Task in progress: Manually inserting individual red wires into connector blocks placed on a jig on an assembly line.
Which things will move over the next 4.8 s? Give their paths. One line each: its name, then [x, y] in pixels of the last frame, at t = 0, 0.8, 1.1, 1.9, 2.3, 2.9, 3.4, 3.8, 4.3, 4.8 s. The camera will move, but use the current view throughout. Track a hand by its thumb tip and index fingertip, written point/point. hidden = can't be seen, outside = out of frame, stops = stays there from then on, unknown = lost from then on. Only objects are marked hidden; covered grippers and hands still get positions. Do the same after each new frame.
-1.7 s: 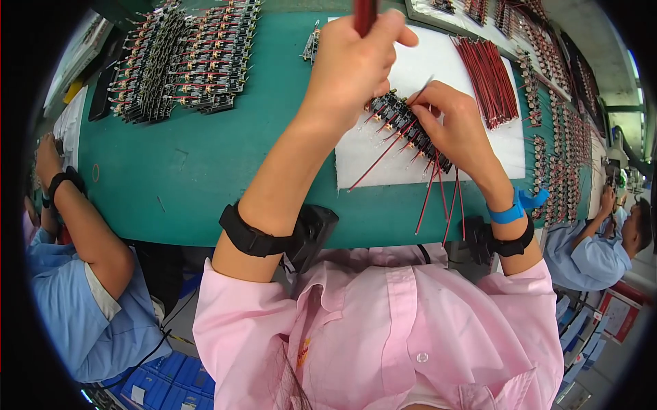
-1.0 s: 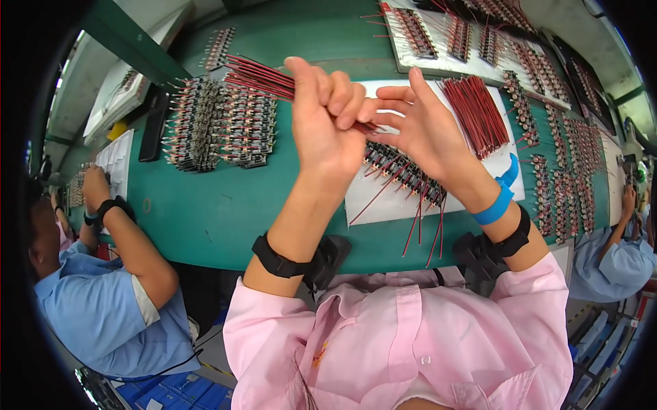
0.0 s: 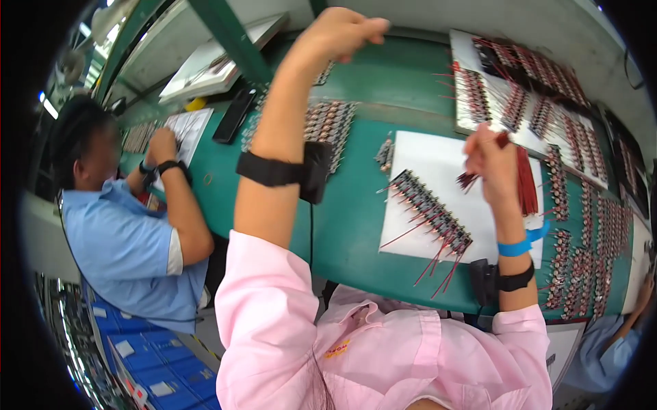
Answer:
bundle of red wires: [485, 159] [496, 149] [497, 148] [531, 140] [518, 137] [482, 134] [306, 177] [325, 177] [406, 137] [394, 133]
black circuit board strip: [323, 73] [323, 73] [340, 63] [306, 120] [283, 124] [274, 121] stops
single red wire: hidden hidden hidden hidden hidden hidden hidden hidden [412, 116] [432, 121]
left hand: [384, 31]/[368, 46] [322, 62]/[319, 58] [331, 58]/[322, 49] [302, 111]/[291, 108] [296, 126]/[287, 124] [366, 112]/[366, 114] [291, 137]/[305, 181] [343, 174]/[340, 199] [424, 132]/[444, 142] [409, 121]/[428, 132]
right hand: [484, 120]/[471, 146] [471, 140]/[464, 168] [474, 137]/[467, 167] [504, 124]/[492, 162] [489, 127]/[480, 164] [454, 135]/[449, 159] [437, 189]/[433, 182] [457, 166]/[451, 169] [424, 167]/[426, 172] [441, 150]/[443, 159]

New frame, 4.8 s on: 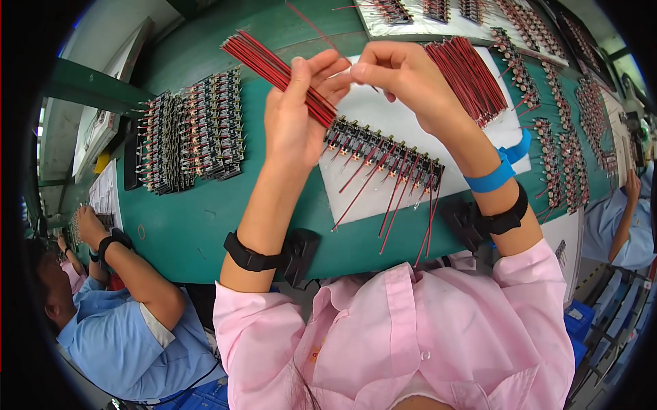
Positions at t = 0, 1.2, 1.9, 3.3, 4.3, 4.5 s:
bundle of red wires: [285, 80] [319, 72] [261, 192] [338, 73] [366, 110] [369, 114]
single red wire: [328, 43] [390, 42] [403, 68] [400, 33] [379, 63] [389, 59]
left hand: [297, 57]/[330, 59] [356, 90]/[344, 109] [275, 182]/[285, 217] [362, 97]/[359, 102] [350, 119]/[350, 109] [351, 117]/[351, 107]
right hand: [355, 74]/[363, 83] [376, 99]/[378, 103] [397, 112]/[402, 115] [371, 89]/[372, 93] [370, 105]/[365, 97] [371, 104]/[365, 99]

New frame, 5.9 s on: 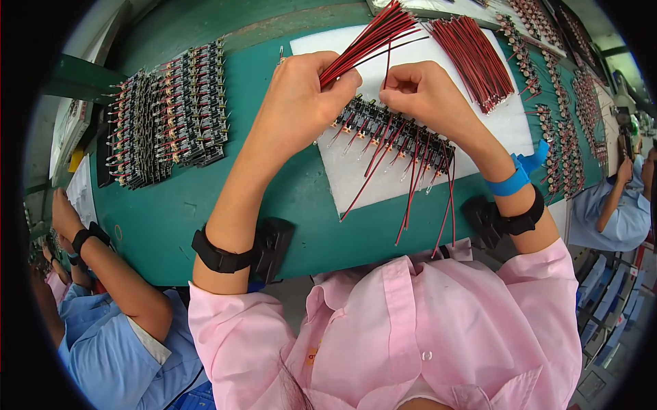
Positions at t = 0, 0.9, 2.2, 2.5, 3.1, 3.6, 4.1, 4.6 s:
bundle of red wires: [351, 56] [349, 53] [285, 34] [273, 35] [296, 59] [285, 55] [321, 39] [335, 39]
single red wire: [389, 53] [386, 58] [388, 64] [374, 82] [369, 172] stops
single red wire: hidden hidden hidden hidden hidden [361, 32] [396, 14] [387, 18]
left hand: [354, 77]/[341, 86] [348, 70]/[333, 83] [317, 27]/[321, 60] [299, 25]/[317, 48] [312, 35]/[352, 40] [307, 37]/[341, 44] [360, 59]/[360, 75] [364, 67]/[358, 75]
right hand: [385, 97]/[392, 100] [385, 99]/[397, 99] [387, 102]/[390, 95] [388, 105]/[389, 100] [377, 92]/[374, 89] [361, 71]/[365, 77] [369, 50]/[372, 59] [371, 55]/[379, 65]

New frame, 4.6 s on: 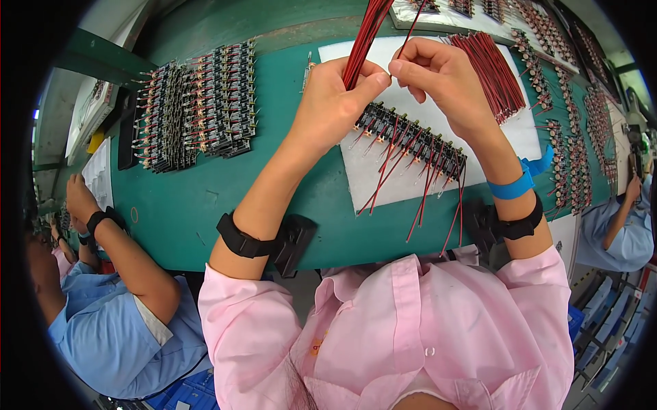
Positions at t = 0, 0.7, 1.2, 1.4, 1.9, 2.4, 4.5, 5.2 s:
bundle of red wires: [361, 49] [393, 70] [359, 62] [360, 62] [359, 61] [360, 60] [309, 60] [345, 45]
single red wire: [410, 33] [410, 38] [397, 63] [397, 64] [396, 64] [396, 62] [379, 164] [379, 164]
left hand: [387, 76]/[381, 84] [388, 93]/[380, 95] [374, 81]/[364, 89] [373, 79]/[363, 89] [371, 80]/[360, 89] [371, 77]/[360, 86] [322, 39]/[355, 41] [367, 60]/[373, 77]
right hand: [394, 66]/[400, 75] [394, 85]/[394, 87] [393, 96]/[401, 102] [393, 97]/[404, 102] [393, 95]/[403, 100] [392, 97]/[403, 99] [394, 93]/[398, 91] [378, 57]/[378, 68]

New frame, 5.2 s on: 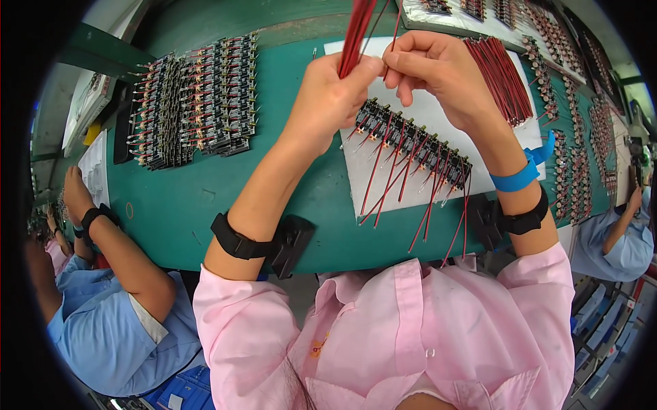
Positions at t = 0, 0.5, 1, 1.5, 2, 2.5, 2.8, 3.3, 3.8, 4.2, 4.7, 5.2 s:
bundle of red wires: [354, 43] [356, 52] [365, 56] [365, 60] [360, 59] [348, 53] [350, 52] [349, 52] [348, 52] [301, 45] [316, 56] [324, 57]
single red wire: [394, 39] [412, 30] [413, 40] [412, 49] [409, 51] [403, 59] [395, 61] [393, 61] [390, 62] [381, 102] [362, 163] [362, 163]
left hand: [376, 60]/[382, 78] [391, 67]/[381, 78] [394, 71]/[382, 80] [397, 77]/[385, 92] [394, 74]/[385, 92] [377, 63]/[376, 78] [375, 62]/[374, 75] [372, 62]/[372, 74] [372, 61]/[372, 73] [327, 24]/[342, 45] [322, 31]/[352, 33] [333, 27]/[372, 37]
right hand: [389, 57]/[388, 69] [393, 60]/[397, 71] [397, 72]/[400, 80] [398, 77]/[398, 84] [397, 79]/[396, 83] [394, 92]/[402, 96] [387, 96]/[397, 100] [386, 96]/[398, 98] [387, 97]/[399, 99] [395, 104]/[394, 98] [395, 82]/[393, 83] [377, 69]/[380, 78]

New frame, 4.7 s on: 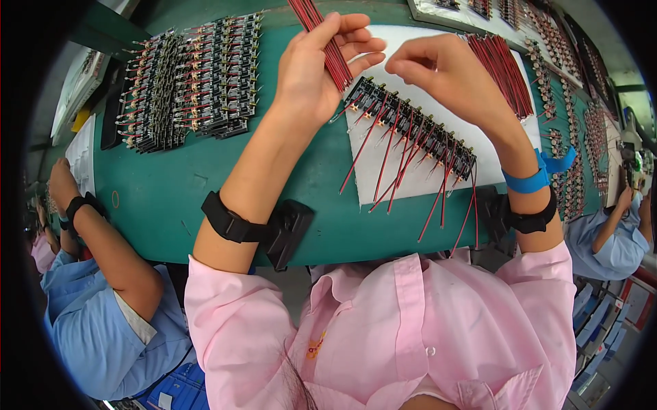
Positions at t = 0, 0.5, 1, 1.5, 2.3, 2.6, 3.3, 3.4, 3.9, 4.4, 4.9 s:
bundle of red wires: [323, 39] [333, 40] [366, 28] [374, 30] [343, 31] [343, 30] [345, 28] [346, 29] [344, 33] stops
single red wire: hidden hidden [405, 10] [415, 20] [383, 39] [382, 37] [387, 35] stops
left hand: [332, 14]/[361, 18] [346, 9]/[383, 24] [390, 46]/[386, 66] [391, 46]/[381, 57] [368, 18]/[362, 39] stops
right hand: [403, 70]/[400, 71] [389, 54]/[390, 64] [403, 34]/[399, 42] [397, 49]/[400, 56] [383, 73]/[393, 77] [382, 72]/[395, 76] [382, 74]/[395, 79] stops

